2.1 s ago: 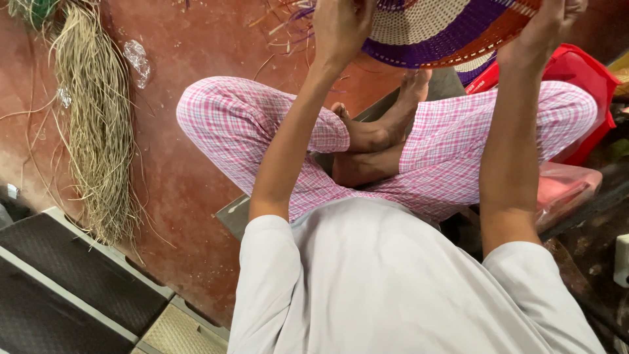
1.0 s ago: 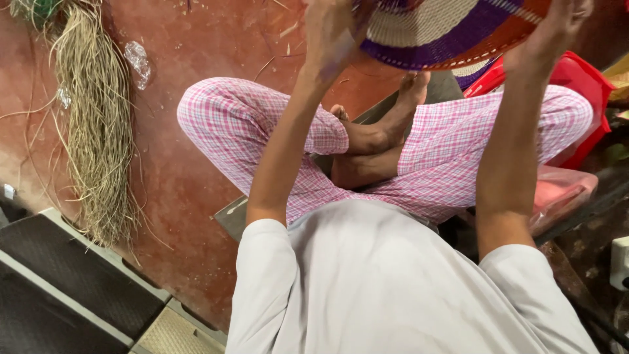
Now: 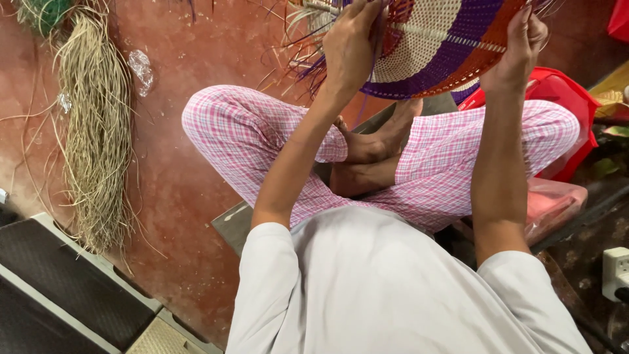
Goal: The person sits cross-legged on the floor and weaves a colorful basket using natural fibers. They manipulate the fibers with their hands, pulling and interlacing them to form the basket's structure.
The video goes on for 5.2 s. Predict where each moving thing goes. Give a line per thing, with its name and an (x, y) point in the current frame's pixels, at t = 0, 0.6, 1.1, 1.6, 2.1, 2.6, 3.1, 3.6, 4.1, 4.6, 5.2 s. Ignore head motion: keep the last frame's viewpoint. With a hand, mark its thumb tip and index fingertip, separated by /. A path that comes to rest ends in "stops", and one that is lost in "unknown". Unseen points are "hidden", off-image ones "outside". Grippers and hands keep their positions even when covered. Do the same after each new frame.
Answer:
round purple, cream and orange woven basket: (428, 31) (429, 30) (422, 33) (420, 31) (409, 37) (407, 37) (413, 31) (476, 5) (457, 14) (428, 30) (448, 16)
left hand: (383, 11)/(384, 1) (380, 17)/(377, 16) (383, 7)/(380, 1) (367, 32)/(363, 32) (374, 19)/(369, 11) (368, 18)/(365, 12) (354, 36)/(353, 32) (309, 44)/(308, 49) outside outside (371, 23)/(368, 22)
right hand: (523, 15)/(523, 26) (526, 12)/(520, 21) (514, 14)/(512, 28) (515, 12)/(516, 28) (491, 20)/(483, 46) (489, 19)/(481, 47) (499, 8)/(493, 32) (608, 9)/outside (573, 7)/(567, 7) (528, 15)/(525, 31) (559, 6)/(551, 2)

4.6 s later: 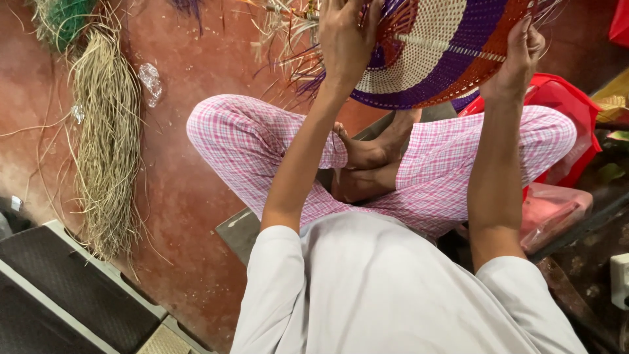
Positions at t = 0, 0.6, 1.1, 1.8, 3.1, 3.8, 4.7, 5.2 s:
round purple, cream and orange woven basket: (425, 39) (444, 26) (448, 17) (416, 45) (425, 34) (409, 42) (409, 43) (469, 8)
left hand: outside (369, 34)/(366, 33) (324, 58)/(325, 51) (354, 31)/(353, 29) (344, 24)/(328, 7) (375, 28)/(369, 22) (370, 32)/(364, 30) (325, 62)/(323, 61)
right hand: (523, 23)/(521, 39) (552, 14)/(545, 11) (563, 14)/(556, 37) (511, 21)/(517, 49) (520, 13)/(519, 22) (495, 19)/(491, 53) (492, 19)/(489, 41) (582, 6)/outside

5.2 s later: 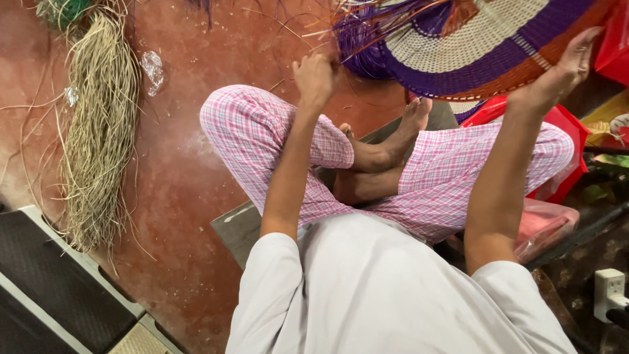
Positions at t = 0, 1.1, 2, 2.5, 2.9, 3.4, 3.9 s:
round purple, cream and orange woven basket: (482, 28) (424, 55) (433, 50) (444, 44) (449, 40) (497, 32) (456, 23)
left hand: (338, 66)/(336, 66) (379, 36)/(375, 35) (356, 65)/(353, 64) (355, 73)/(351, 73) (349, 74)/(345, 67) (357, 93)/(352, 82) (373, 55)/(370, 49)
right hand: (587, 36)/(593, 30) (503, 47)/(492, 72) (524, 39)/(514, 69) (538, 40)/(528, 58) (553, 41)/(549, 50) (610, 51)/(607, 27) (541, 36)/(536, 24)

